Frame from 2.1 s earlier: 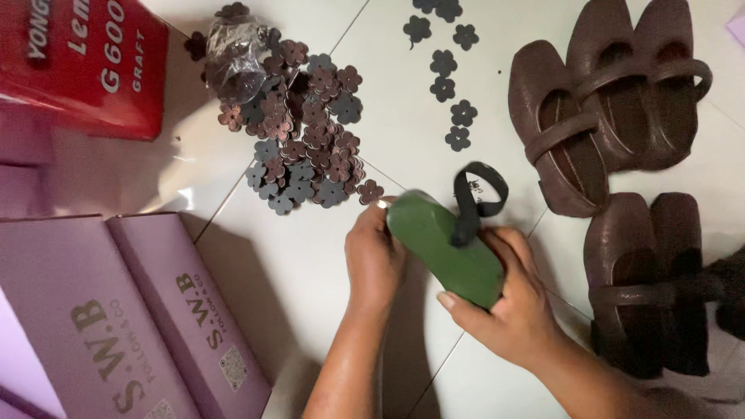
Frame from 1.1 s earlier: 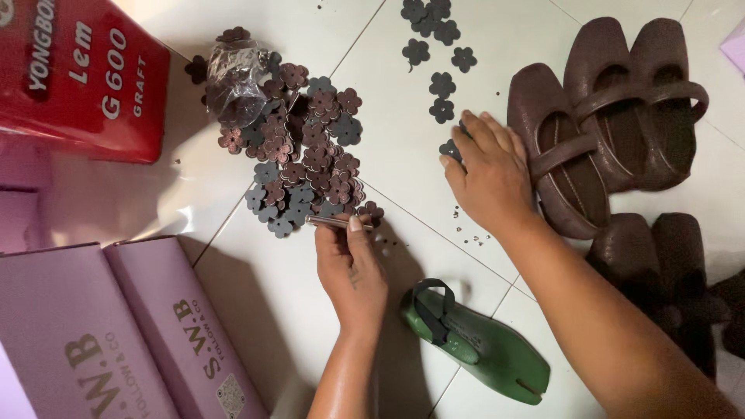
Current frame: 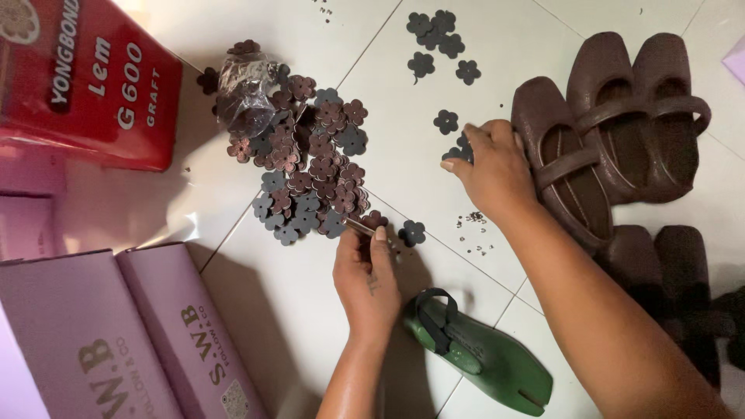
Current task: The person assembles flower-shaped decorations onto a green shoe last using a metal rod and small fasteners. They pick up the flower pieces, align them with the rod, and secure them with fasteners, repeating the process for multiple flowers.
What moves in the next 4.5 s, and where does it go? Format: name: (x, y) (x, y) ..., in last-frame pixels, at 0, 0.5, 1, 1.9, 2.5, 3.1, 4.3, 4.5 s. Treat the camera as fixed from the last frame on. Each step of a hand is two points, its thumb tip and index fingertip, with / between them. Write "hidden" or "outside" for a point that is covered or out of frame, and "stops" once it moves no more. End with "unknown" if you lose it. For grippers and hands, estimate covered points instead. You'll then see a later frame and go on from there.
bunch of three brown shoes: (608, 134) (608, 134) (602, 126) outside stops
pair of brown shoes: (660, 285) (660, 285) (660, 285) (660, 285) (681, 237) (667, 86) stops
left hand: (378, 232)/(379, 221) (382, 234)/(385, 232) (387, 239)/(389, 233) (377, 241)/(379, 239) (379, 237)/(381, 235) stops
right hand: (449, 164)/(470, 130) (540, 176)/(564, 143) (597, 159)/(633, 150) (706, 294)/(739, 272) (677, 270)/(688, 259) (607, 205)/(617, 193) (435, 237)/(434, 227) (441, 252)/(430, 234)

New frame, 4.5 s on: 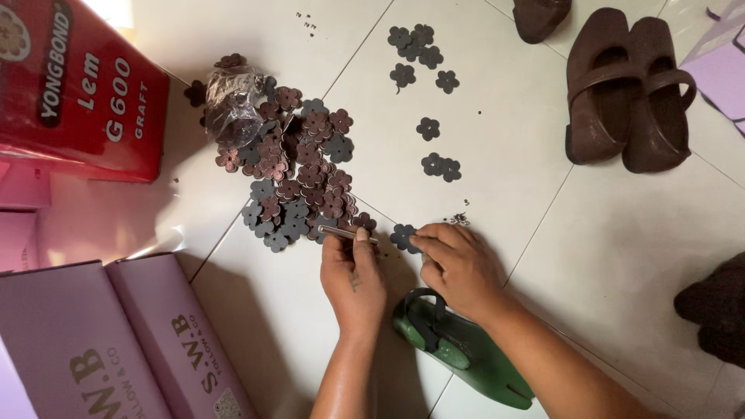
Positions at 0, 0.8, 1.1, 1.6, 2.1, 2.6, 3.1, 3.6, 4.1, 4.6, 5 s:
green shoe last: (464, 350) (464, 350) (464, 350) (464, 350) (464, 350) (464, 350) (457, 350) (494, 315) (456, 336) (457, 345) (457, 345)
metal rod: (347, 234) (364, 235) (369, 236) (370, 237) (354, 235) (368, 237) (382, 240) (405, 247) (360, 234) (367, 236) (372, 238)
black flower piece: (447, 81) (447, 81) (447, 81) (447, 81) (435, 102) (402, 215) (403, 216) (403, 216) (403, 216) (396, 235) (399, 240)
black flower piece: (428, 128) (428, 128) (428, 128) (441, 124) (503, 95) stops
black flower piece: hidden (487, 113) (506, 74) stops
small stack of black flower pieces: (441, 166) (441, 166) (440, 162) (540, 112) stops
left hand: (362, 233)/(367, 235) (378, 237)/(382, 238) (382, 237)/(385, 238) (384, 237)/(388, 241) (366, 235)/(372, 238) (379, 238)/(378, 234) (390, 244)/(389, 244) (397, 258)/(400, 236) (370, 236)/(370, 229) (379, 237)/(376, 230) (381, 240)/(380, 235)
right hand: (428, 255)/(417, 238) (495, 132)/(499, 131) (446, 179)/(436, 169) (439, 161)/(438, 137) (430, 141)/(435, 109) (426, 253)/(404, 227) (443, 383)/(444, 307) (488, 364)/(495, 290) (445, 354)/(451, 299) (407, 275)/(403, 236) (434, 284)/(423, 250)

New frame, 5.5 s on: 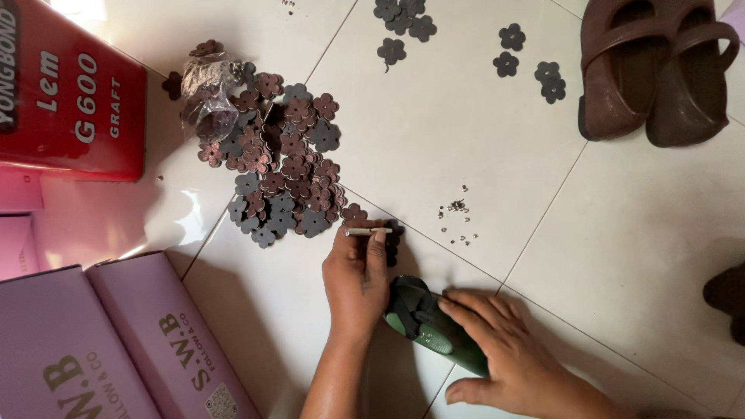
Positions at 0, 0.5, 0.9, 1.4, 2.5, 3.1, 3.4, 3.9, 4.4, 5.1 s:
green shoe last: (452, 333) (449, 331) (497, 283) (557, 232) (553, 223) (558, 187) (568, 200) stops
metal rod: (368, 232) (373, 233) (397, 245) (429, 237) (429, 237) (429, 237) (429, 237) (422, 234) (377, 273) (394, 264)
black flower piece: (391, 254) (391, 254) (387, 253) (383, 253) (390, 277) (386, 252) (379, 252) stops
black flower piece: (393, 230) (393, 230) (393, 230) (393, 230) (393, 230) (393, 230) (435, 277) (435, 271) (416, 260) (412, 256)
left hand: (378, 230)/(379, 228) (386, 236)/(384, 230) (378, 245)/(380, 227) (359, 240)/(356, 229) (379, 302)/(367, 287) (364, 249)/(358, 245) (402, 284)/(396, 285) (421, 253)/(426, 256) (389, 264)/(380, 257) (399, 257)/(393, 258)
right hand: (447, 387)/(447, 303) (449, 361)/(446, 294) (493, 337)/(506, 270) (545, 261)/(566, 207) (544, 258)/(580, 212) (532, 219)/(574, 183) (437, 287)/(430, 260) (431, 240)/(441, 237) (437, 278)/(424, 263) (436, 283)/(420, 259)

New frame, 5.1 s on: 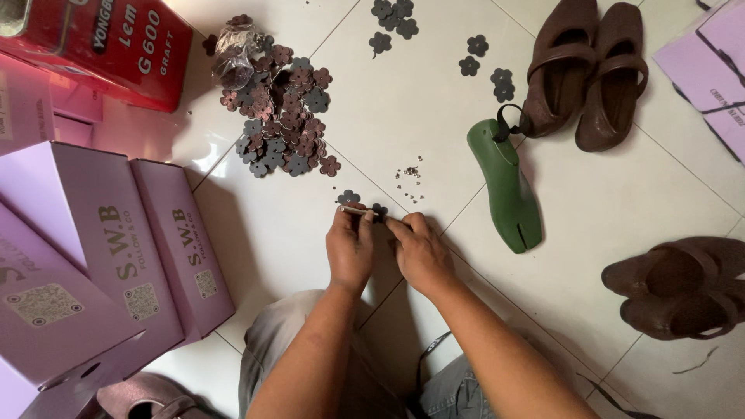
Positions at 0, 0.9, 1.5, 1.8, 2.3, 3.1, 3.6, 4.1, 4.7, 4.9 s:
green shoe last: (505, 184) (505, 184) (502, 177) (501, 177) (440, 193) (457, 196) (406, 163) stops
metal rod: (359, 211) (364, 211) (364, 207) (368, 209) (387, 214) (302, 204) (307, 194) (314, 202) stops
black flower piece: (348, 199) (348, 199) (348, 199) (348, 199) (348, 199) (348, 199) (351, 203) (386, 149) (459, 65) (459, 65)
black flower piece: (378, 213) (379, 212) (382, 213) (382, 213) (382, 213) (382, 213) (359, 215) (392, 153) (470, 66) (470, 66)
cluster of black flower pieces: (393, 21) (393, 21) (393, 21) (393, 21) (393, 21) (393, 21) (393, 21) (393, 21) (382, 12) (365, 83)
left hand: (368, 213)/(363, 213) (373, 215)/(369, 211) (373, 212)/(369, 211) (372, 223)/(374, 212) (376, 231)/(385, 210) (309, 195)/(313, 207) (325, 202)/(325, 214) (331, 211)/(329, 222) stops
right hand: (398, 243)/(388, 221) (400, 248)/(392, 222) (486, 202)/(529, 176) (477, 209)/(537, 176) (440, 245)/(473, 196) (448, 226)/(494, 193) (359, 226)/(366, 211) (381, 166)/(397, 143) (371, 52)/(375, 20) (365, 123)/(366, 100)

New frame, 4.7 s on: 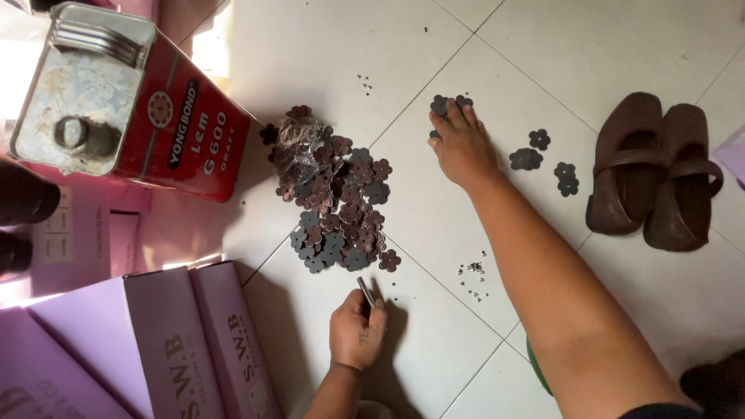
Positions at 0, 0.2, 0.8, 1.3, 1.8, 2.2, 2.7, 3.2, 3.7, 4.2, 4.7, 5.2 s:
green shoe last: (536, 361) (536, 361) (536, 361) (536, 361) (581, 350) (580, 349) (557, 415) (512, 369) (508, 376) (506, 373) outside (566, 343)
metal rod: (367, 293) (367, 291) (383, 289) (413, 277) (413, 277) (424, 280) (415, 277) (388, 281) (388, 285) (392, 284) (373, 295) (353, 307)
cluster of black flower pieces: (449, 112) (433, 183) (432, 328) (465, 351) stops
left hand: (378, 302)/(373, 310) (378, 300)/(373, 307) (392, 289)/(396, 298) (420, 279)/(415, 276) (423, 279)/(415, 273) (427, 287)/(425, 275) (424, 284)/(421, 275) (397, 281)/(398, 285) (397, 285)/(394, 287) (403, 288)/(400, 289) (412, 308)/(411, 294) (359, 300)/(362, 302)
right hand: (423, 136)/(426, 105) (416, 206)/(415, 181) (442, 322)/(439, 296) (477, 325)/(485, 294) (515, 303)/(559, 277) (506, 314)/(553, 271) (456, 343)/(484, 289) (463, 347)/(486, 302) (463, 357)/(484, 311) (460, 354)/(482, 306) (436, 367)/(462, 311) (504, 301)/(545, 273)

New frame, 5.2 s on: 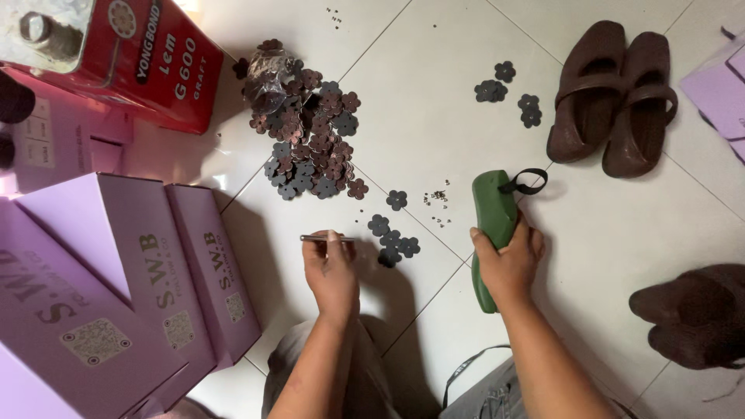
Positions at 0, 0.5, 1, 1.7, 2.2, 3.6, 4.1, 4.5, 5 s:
green shoe last: (495, 230) (489, 230) (489, 230) (485, 235) (453, 232) (483, 251) (479, 250) (478, 240) (484, 247)
metal rod: (328, 239) (371, 233) (381, 237) (376, 231) (396, 239) (393, 243) (395, 243) (354, 260) (372, 228)
left hand: (333, 232)/(337, 234) (381, 233)/(380, 237) (389, 244)/(387, 235) (384, 234)/(383, 230) (393, 245)/(395, 232) (400, 247)/(399, 243) (402, 248)/(401, 243) (354, 257)/(357, 258) (379, 228)/(376, 223)
right hand: (472, 235)/(512, 209) (467, 235)/(511, 208) (463, 238)/(508, 214) (463, 241)/(496, 220) (439, 269)/(472, 226) (463, 251)/(472, 243) (458, 253)/(480, 239) (453, 256)/(488, 223) (415, 247)/(410, 223)

